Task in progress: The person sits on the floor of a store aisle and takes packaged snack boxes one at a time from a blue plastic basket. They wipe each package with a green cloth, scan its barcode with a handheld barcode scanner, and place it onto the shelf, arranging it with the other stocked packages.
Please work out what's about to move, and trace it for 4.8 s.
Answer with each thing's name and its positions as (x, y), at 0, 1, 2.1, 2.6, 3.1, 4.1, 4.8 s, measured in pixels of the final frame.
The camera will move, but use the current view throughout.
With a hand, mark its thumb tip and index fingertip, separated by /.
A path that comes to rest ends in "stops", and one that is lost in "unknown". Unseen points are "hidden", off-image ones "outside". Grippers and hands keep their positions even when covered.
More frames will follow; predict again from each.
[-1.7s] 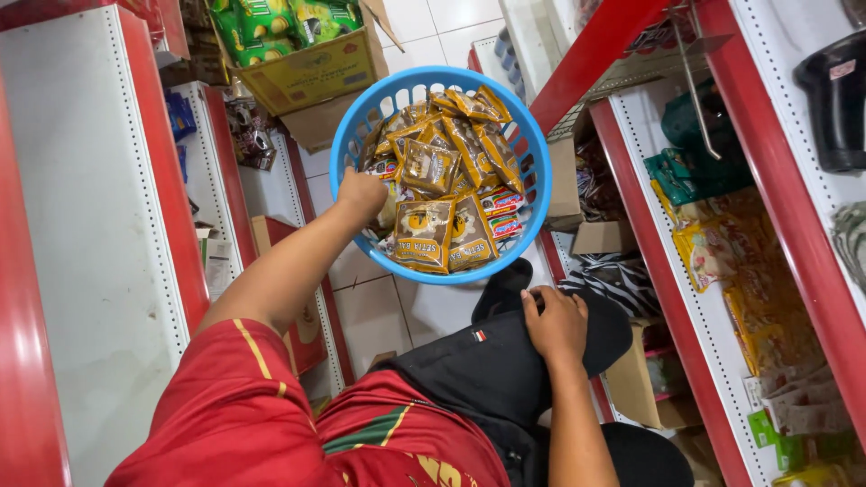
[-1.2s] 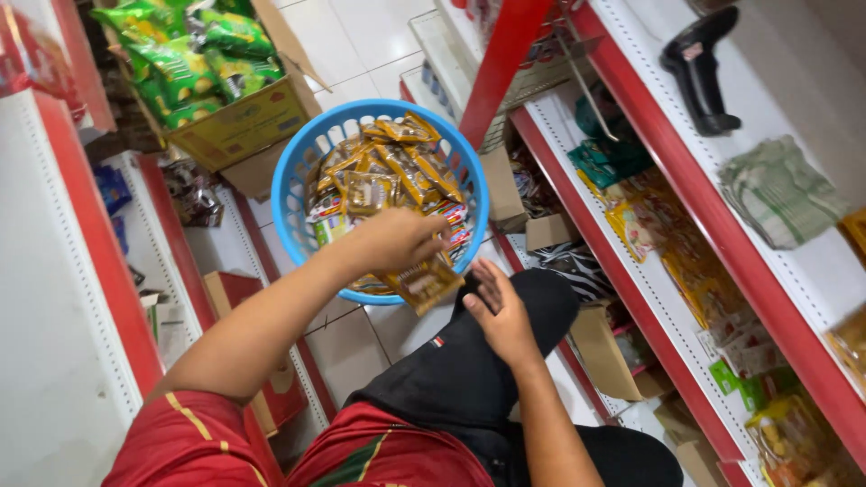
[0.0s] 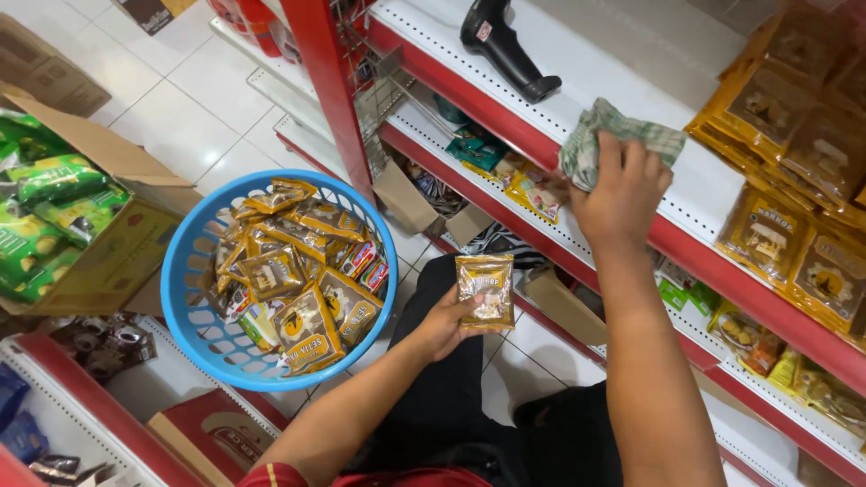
brown and gold Warkop packet: (484, 292) (538, 337) (525, 353) (463, 250) (465, 241) (477, 246) (494, 257)
green checked cloth: (616, 143) (586, 327) (553, 339) (590, 179) (596, 116) stops
black handheld barcode scanner: (503, 47) (503, 47) (503, 47) (503, 47) (503, 47) (510, 292) (487, 52)
left hand: (479, 297)/(489, 279) (525, 323)/(544, 317) (515, 308)/(567, 328) (463, 249)/(467, 235) (464, 241)/(468, 229) (472, 250)/(479, 238) (497, 263)/(497, 250)
right hand: (566, 182)/(600, 134) (581, 343)/(605, 312) (544, 361)/(557, 333) (605, 217)/(618, 172) (503, 72)/(548, 23) (510, 321)/(519, 302) (484, 98)/(511, 55)

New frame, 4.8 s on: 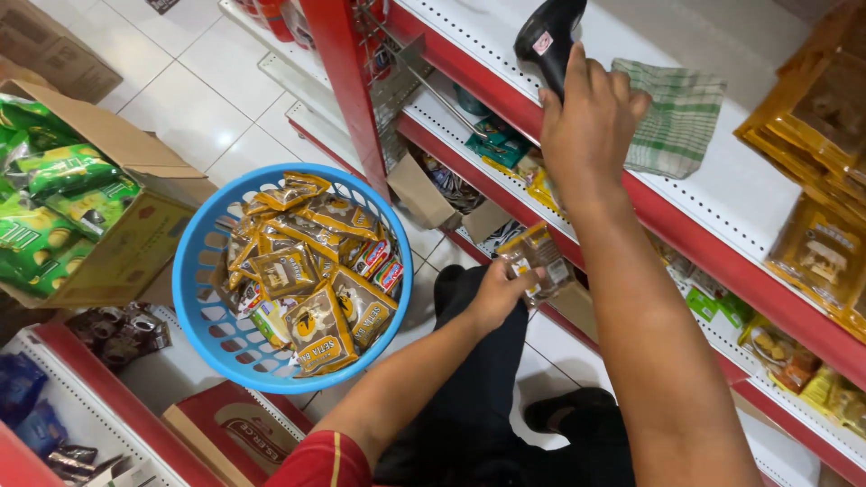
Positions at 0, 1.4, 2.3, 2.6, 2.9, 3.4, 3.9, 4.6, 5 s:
brown and gold Warkop packet: (536, 262) (628, 377) (851, 254) (838, 247) (849, 253) (849, 248) outside stops
black handheld barcode scanner: (551, 43) (661, 80) stops
left hand: (540, 270)/(539, 255) (599, 371)/(602, 358) (832, 242)/(797, 214) (824, 239)/(777, 199) (843, 239)/(801, 194) (855, 235)/(801, 180) (568, 353)/(573, 323) (322, 298)/(319, 294) (237, 284)/(223, 286)
right hand: (542, 95)/(578, 47) (622, 394)/(621, 376) (589, 389)/(591, 386) (588, 390)/(590, 389) (586, 391)/(587, 390) (582, 388)/(584, 387) (579, 375)/(580, 373) (417, 323)/(423, 292) (405, 313)/(414, 299)

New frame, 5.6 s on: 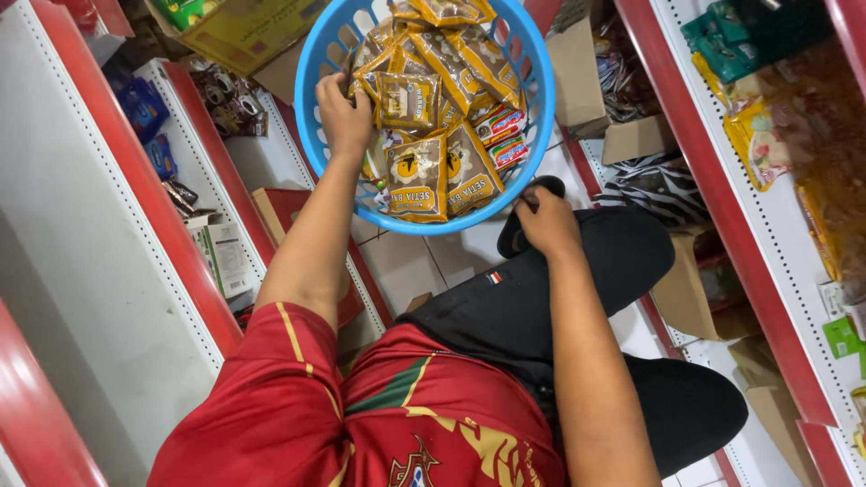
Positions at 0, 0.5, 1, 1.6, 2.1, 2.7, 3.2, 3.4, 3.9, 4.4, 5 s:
brown and gold Warkop packet: (363, 92) (528, 179) (667, 313) (644, 296) (661, 267) (664, 286) (633, 347) (639, 346) (665, 326) (623, 351) (621, 371)
green checked cloth: outside outside outside outside outside (729, 353) (672, 395) (669, 394) (682, 408) (687, 413) (702, 425)
left hand: (361, 91)/(344, 76) (535, 148)/(505, 141) (648, 301)/(673, 271) (662, 290)/(659, 278) (672, 266)/(684, 247) (672, 297)/(682, 245) (665, 375)/(656, 352) (661, 368)/(646, 349) (671, 353)/(664, 351) (663, 342)/(662, 352) (686, 384)/(673, 372)
right hand: (517, 201)/(525, 195) (596, 175)/(551, 170) (683, 331)/(690, 313) (848, 300)/outside (855, 165)/outside (759, 378)/(769, 359) (696, 405)/(703, 388) (683, 401)/(693, 385) (720, 438)/(735, 421) (734, 460)/(741, 442) (755, 458)/(753, 440)

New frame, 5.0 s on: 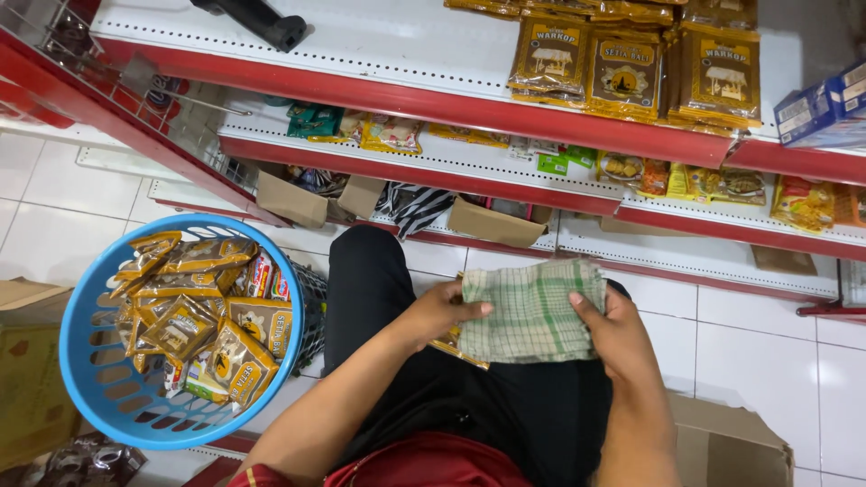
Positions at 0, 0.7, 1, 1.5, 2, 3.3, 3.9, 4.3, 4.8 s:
brown and gold Warkop packet: (457, 341) (481, 323) (485, 314) (486, 336) (450, 303) (370, 196) (377, 190) (390, 203) (429, 236)
green checked cloth: (532, 313) (509, 288) (528, 294) (505, 290) (561, 298) (369, 3) (364, 20) stops
black handheld barcode scanner: (254, 18) (254, 18) (254, 18) (254, 18) (254, 18) (254, 18) (136, 24) (380, 174) (518, 278)
left hand: (487, 306)/(492, 299) (491, 286)/(504, 303) (489, 289)/(504, 288) (482, 294)/(507, 289) (431, 269)/(440, 268) (363, 202)/(378, 170) (372, 205)/(375, 170) (392, 210)/(389, 180) (435, 229)/(426, 205)
right hand: (576, 294)/(572, 281) (492, 305)/(515, 289) (516, 311)/(532, 295) (504, 319)/(498, 288) (566, 310)/(562, 285) (336, 64)/(360, 14) (235, 64)/outside (388, 212)/(396, 186) (528, 300)/(538, 265)

